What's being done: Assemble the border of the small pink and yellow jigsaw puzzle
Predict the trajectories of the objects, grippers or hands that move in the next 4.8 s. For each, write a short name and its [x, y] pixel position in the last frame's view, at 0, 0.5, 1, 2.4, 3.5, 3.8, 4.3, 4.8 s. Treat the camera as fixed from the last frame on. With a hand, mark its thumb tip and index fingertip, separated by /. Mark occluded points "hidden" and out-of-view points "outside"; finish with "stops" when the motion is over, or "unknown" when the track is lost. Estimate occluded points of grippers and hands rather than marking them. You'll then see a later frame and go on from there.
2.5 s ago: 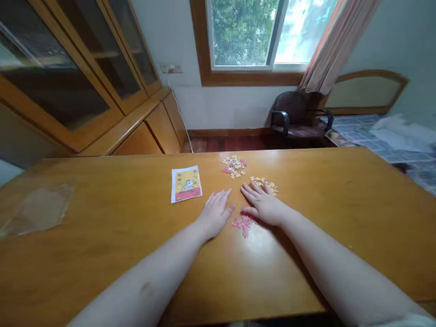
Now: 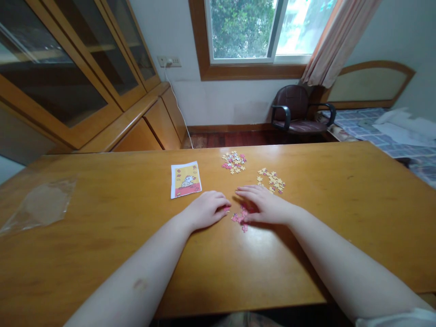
bunch of pink puzzle pieces: [241, 217] [235, 214] [230, 201] [237, 191] [235, 195] stops
left hand: [229, 211]/[232, 209] [229, 206]/[232, 207] [223, 199]/[231, 196] [242, 228]/[251, 211] [226, 205]/[227, 205] [228, 208]/[226, 210] [222, 204]/[221, 207] [225, 206]/[229, 201]
right hand: [243, 224]/[235, 195] [228, 222]/[225, 195] [222, 208]/[222, 186] [244, 173]/[243, 185] [245, 174]/[243, 186] [246, 173]/[243, 185] [237, 203]/[233, 200] [239, 203]/[236, 203]

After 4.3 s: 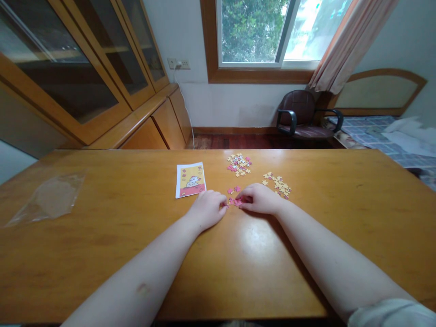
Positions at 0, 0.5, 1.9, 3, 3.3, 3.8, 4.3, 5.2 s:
left hand: [225, 206]/[224, 209] [229, 208]/[232, 204] [227, 206]/[228, 196] [223, 196]/[224, 195] [222, 197]/[225, 194] [222, 198]/[221, 199] [221, 198]/[223, 199] [224, 198]/[226, 197]
right hand: [241, 206]/[237, 203] [243, 206]/[240, 206] [241, 199]/[242, 197] [233, 219]/[228, 215] stops

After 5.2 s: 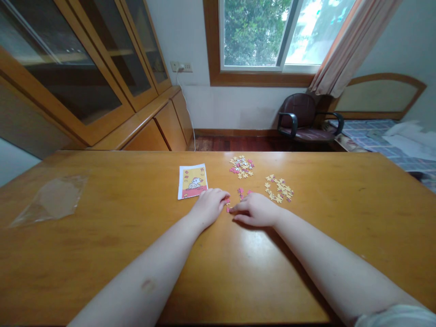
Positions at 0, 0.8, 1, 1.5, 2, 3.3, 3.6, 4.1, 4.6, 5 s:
left hand: [227, 201]/[228, 199] [225, 203]/[226, 202] [228, 211]/[225, 211] [226, 208]/[225, 206] [228, 210]/[226, 209] [226, 210]/[226, 209] [227, 208]/[227, 207] [228, 208]/[227, 207] [229, 207]/[225, 202] [228, 207]/[226, 203]
right hand: [235, 219]/[231, 214] [233, 212]/[235, 210] [234, 211]/[234, 210] [234, 209]/[235, 210] [235, 209]/[235, 210] [236, 208]/[234, 208] [235, 206]/[235, 208] [235, 205]/[236, 207] [236, 208]/[235, 208] [236, 210]/[232, 210]

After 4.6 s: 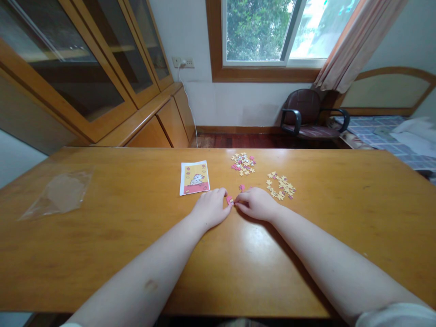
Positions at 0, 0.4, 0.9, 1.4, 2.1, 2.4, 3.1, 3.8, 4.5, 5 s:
left hand: [230, 203]/[226, 199] [229, 204]/[227, 200] [228, 203]/[227, 200] [230, 205]/[228, 201] [232, 209]/[231, 204] [231, 209]/[230, 204] [230, 210]/[229, 204] [232, 210]/[230, 205] [233, 206]/[236, 201] [238, 210]/[242, 203]
right hand: [237, 204]/[236, 204] [237, 206]/[234, 206] [237, 206]/[234, 206] [245, 188]/[244, 189] [251, 182]/[250, 185] [250, 184]/[249, 187] [262, 197]/[262, 201] [250, 204]/[255, 206] [241, 210]/[238, 197] [238, 212]/[240, 194]

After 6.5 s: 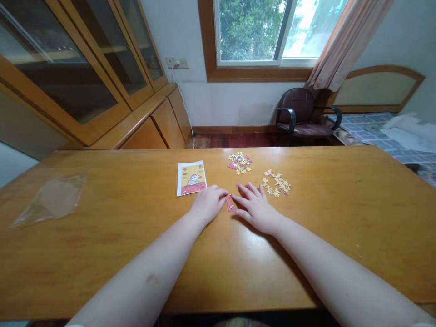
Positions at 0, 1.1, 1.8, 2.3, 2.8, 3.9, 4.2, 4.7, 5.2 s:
left hand: [227, 197]/[228, 196] [225, 199]/[225, 198] [226, 198]/[228, 197] [227, 198]/[229, 198] [226, 198]/[229, 199] [232, 203]/[232, 199] [232, 206]/[232, 203] [234, 214]/[232, 202] [233, 213]/[231, 204]
right hand: [234, 212]/[232, 196] [234, 213]/[232, 197] [235, 215]/[231, 204] [235, 218]/[230, 207] [235, 218]/[230, 207] [243, 202]/[240, 198] [254, 193]/[254, 199] [257, 207]/[254, 208] [258, 209]/[255, 209]

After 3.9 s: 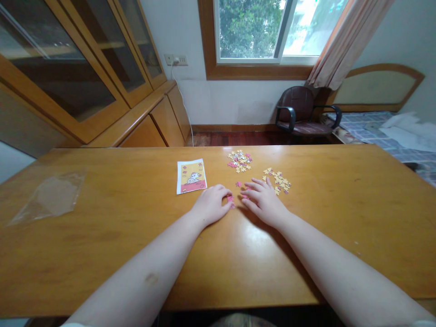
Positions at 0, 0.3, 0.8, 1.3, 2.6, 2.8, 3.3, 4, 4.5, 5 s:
pink puzzle piece: [238, 184] [238, 184] [238, 184] [238, 184] [238, 184] [238, 184] [238, 184] [237, 189] [238, 189] [241, 199]
left hand: [231, 201]/[232, 197] [232, 204]/[232, 201] [234, 212]/[232, 200] [232, 211]/[231, 202] [231, 201]/[230, 198] [231, 200]/[231, 197] [237, 203]/[240, 186] [235, 198]/[238, 189] [234, 203]/[236, 190] [234, 203]/[239, 202]
right hand: [243, 200]/[240, 196] [254, 191]/[254, 197] [256, 205]/[254, 206] [257, 207]/[254, 207] [250, 198]/[254, 198] [258, 196]/[257, 196] [255, 191]/[252, 192] [241, 199]/[240, 187] [246, 198]/[241, 189] [246, 197]/[243, 195]

